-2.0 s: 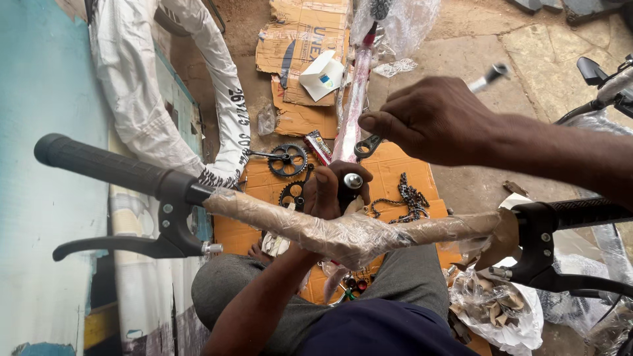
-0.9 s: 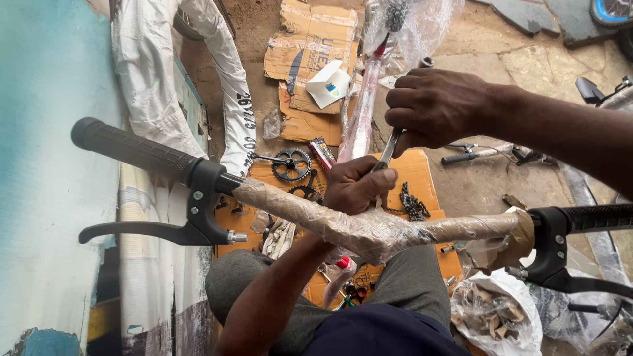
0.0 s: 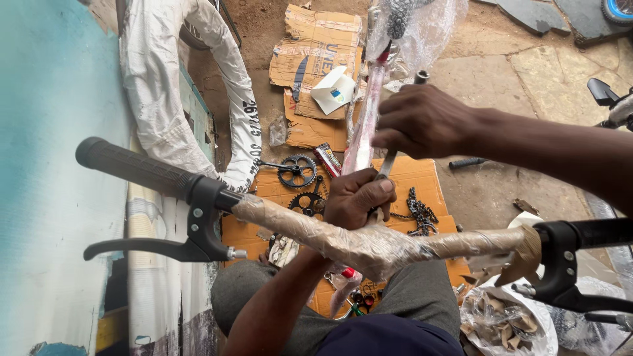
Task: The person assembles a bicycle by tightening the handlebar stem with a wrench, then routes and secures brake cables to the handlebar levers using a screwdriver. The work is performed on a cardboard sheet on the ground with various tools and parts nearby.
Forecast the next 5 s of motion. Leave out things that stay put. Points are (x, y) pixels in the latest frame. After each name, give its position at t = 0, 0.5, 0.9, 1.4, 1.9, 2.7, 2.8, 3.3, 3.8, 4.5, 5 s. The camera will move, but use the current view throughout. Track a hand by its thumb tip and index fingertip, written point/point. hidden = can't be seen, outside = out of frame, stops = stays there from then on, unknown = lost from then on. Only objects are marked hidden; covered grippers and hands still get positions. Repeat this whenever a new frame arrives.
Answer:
silver ring wrench: (398, 140) (439, 177) (405, 127) (403, 129) (447, 183) (461, 194) (461, 195) (440, 179) (441, 170) (432, 227) (449, 305)
plastic-wrapped bicycle frame with handlebar: (371, 225) (373, 217) (374, 224) (371, 223) (374, 225) (384, 254) (385, 257) (373, 226) (352, 227) (354, 217) (356, 225)
left hand: (386, 177)/(387, 199) (379, 172)/(391, 193) (379, 179)/(387, 197) (377, 182)/(390, 197) (372, 178)/(389, 199) (387, 219)/(395, 234) (391, 219)/(397, 233) (382, 179)/(386, 203) (340, 174)/(381, 195) (373, 170)/(375, 191) (391, 200)/(382, 192)
right hand: (380, 148)/(405, 142) (418, 192)/(451, 192) (374, 131)/(414, 136) (391, 167)/(409, 150) (401, 196)/(439, 198) (414, 221)/(424, 213) (415, 223)/(425, 217) (427, 192)/(429, 178) (455, 179)/(468, 175) (468, 274)/(456, 241) outside/(513, 331)

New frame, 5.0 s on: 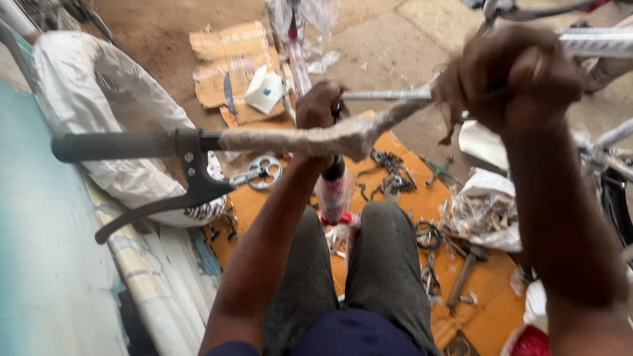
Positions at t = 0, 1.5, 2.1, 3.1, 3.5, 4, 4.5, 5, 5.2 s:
silver ring wrench: (420, 95) (339, 136) (409, 124) (283, 117) (308, 143) (413, 122) (412, 123) (392, 134) (372, 144)
left hand: (353, 94)/(344, 95) (345, 83)/(353, 105) (336, 85)/(346, 100) (322, 88)/(339, 103) (320, 81)/(338, 94) (306, 94)/(339, 101) (335, 95)/(351, 114) outside/(49, 150) (10, 154)/(68, 155)
right hand: (504, 82)/(467, 81) (253, 233)/(268, 209) (526, 112)/(491, 146) (137, 148)/(178, 142) (240, 226)/(227, 202) (506, 142)/(493, 126) (528, 132)/(502, 125) (423, 205)/(402, 180) (353, 253)/(352, 225)

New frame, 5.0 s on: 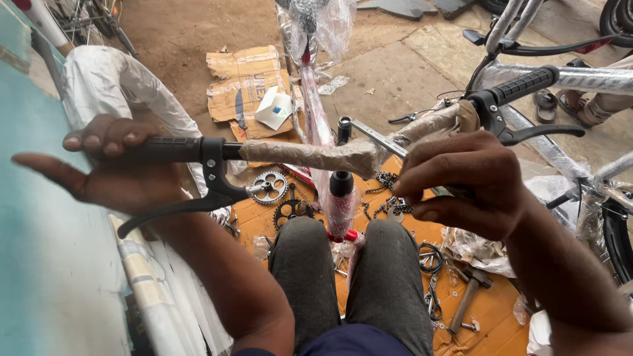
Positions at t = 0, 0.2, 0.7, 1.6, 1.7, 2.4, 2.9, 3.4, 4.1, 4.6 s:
silver ring wrench: (399, 150) (381, 158) (307, 159) hidden hidden hidden hidden (399, 281) (367, 286) hidden
plastic-wrapped bicycle frame with handlebar: (343, 158) (345, 160) (339, 159) (348, 153) (347, 157) (358, 185) (318, 128) (321, 150) (333, 129) (336, 140)
black brake cables: (429, 258) (429, 258) (429, 258) (429, 258) (429, 258) (429, 258) (429, 258) (429, 258) (429, 258) (428, 235)
left hand: (20, 167)/(75, 155) (36, 159)/(91, 161) (19, 157)/(79, 176) (342, 160)/(350, 151) (347, 166)/(352, 164) (340, 185)/(335, 189) (340, 138)/(332, 147) (354, 159)/(346, 143) (412, 171)/(412, 170) (444, 212)/(437, 202)
right hand: (425, 212)/(406, 191) (363, 255)/(363, 230) (205, 195)/(236, 190) (459, 60)/(465, 62) (456, 61)/(462, 64) (496, 69)/(496, 64) (479, 217)/(479, 214) (388, 250)/(385, 249) (384, 253)/(383, 254) (409, 250)/(417, 236)

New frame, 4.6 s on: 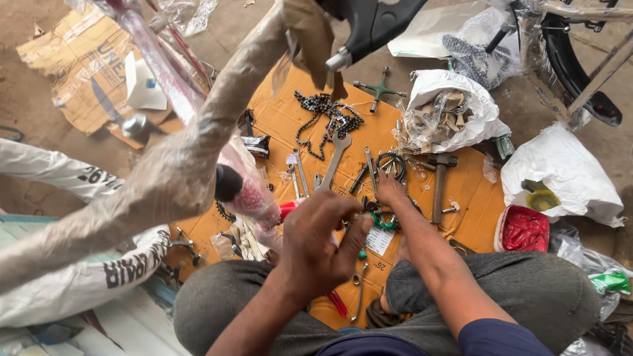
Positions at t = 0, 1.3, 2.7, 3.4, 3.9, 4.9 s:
black brake cables: (391, 166) (392, 203) (381, 204) (404, 203) (382, 222) (388, 238)
left hand: (369, 217)/(356, 208) (391, 190)/(384, 198) (364, 188)/(349, 200) (381, 209)/(371, 212) (390, 218)/(379, 195) (391, 230)/(387, 224)
right hand: (380, 188)/(382, 170) (433, 191)/(435, 170) (405, 202)/(406, 185) (419, 181)/(421, 161) (380, 221)/(381, 238) (441, 206)/(435, 195)

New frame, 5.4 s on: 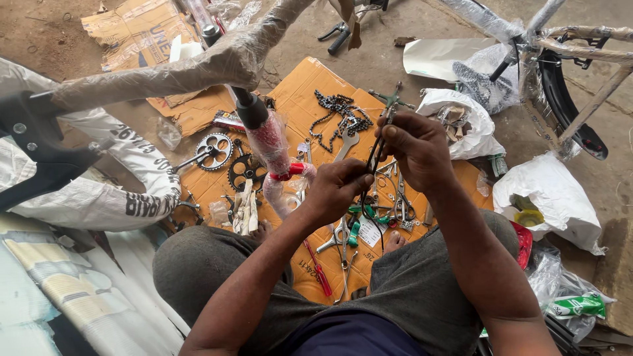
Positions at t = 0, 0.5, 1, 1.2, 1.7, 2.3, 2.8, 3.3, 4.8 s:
plastic-wrapped bicycle frame with handlebar: (230, 71) (230, 71) (230, 71) (230, 71) (230, 71) (237, 89) (252, 75) (224, 82) (222, 86)
black brake cables: (370, 178) (359, 171) (328, 174) (340, 183) (324, 206) (279, 207) (274, 228) (248, 219) (218, 210)
left hand: (369, 178)/(368, 174) (333, 142)/(332, 136) (333, 149)/(329, 146) (345, 167)/(342, 165) (205, 175)/(133, 133) (105, 163)/(76, 106) (116, 136)/(110, 90) (88, 239)/(70, 238) (137, 160)/(145, 152)
right hand: (391, 130)/(386, 122) (499, 84)/(492, 82) (420, 125)/(417, 123) (370, 165)/(362, 153) (301, 156)/(288, 147) (239, 149)/(224, 135) (227, 173)/(210, 161) (208, 197)/(195, 187) (152, 140)/(140, 124)

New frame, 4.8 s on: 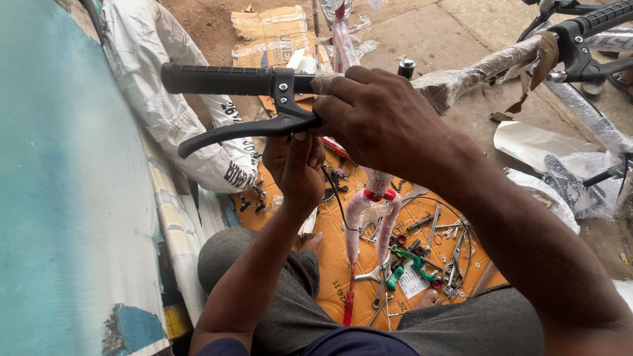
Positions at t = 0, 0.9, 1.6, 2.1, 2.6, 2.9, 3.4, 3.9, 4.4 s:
plastic-wrapped bicycle frame with handlebar: (398, 104) (395, 97) (393, 93) (394, 94) (394, 95) (393, 92) stops
black brake cables: (337, 198) (335, 185) (336, 182) (337, 181) (338, 182) stops
left hand: (299, 132)/(306, 128) (315, 141)/(308, 121) (311, 137)/(306, 121) (317, 139)/(308, 122) (316, 141)/(308, 121) (307, 141)/(305, 113) (295, 135)/(300, 127) (296, 137)/(286, 121) (306, 132)/(271, 111)
right hand: (323, 122)/(323, 107) (329, 126)/(327, 106) (326, 124)/(319, 100) (324, 118)/(320, 101) (328, 122)/(331, 111) (319, 127)/(319, 105) (317, 110)/(317, 117) (305, 116)/(315, 121) (325, 127)/(316, 109)

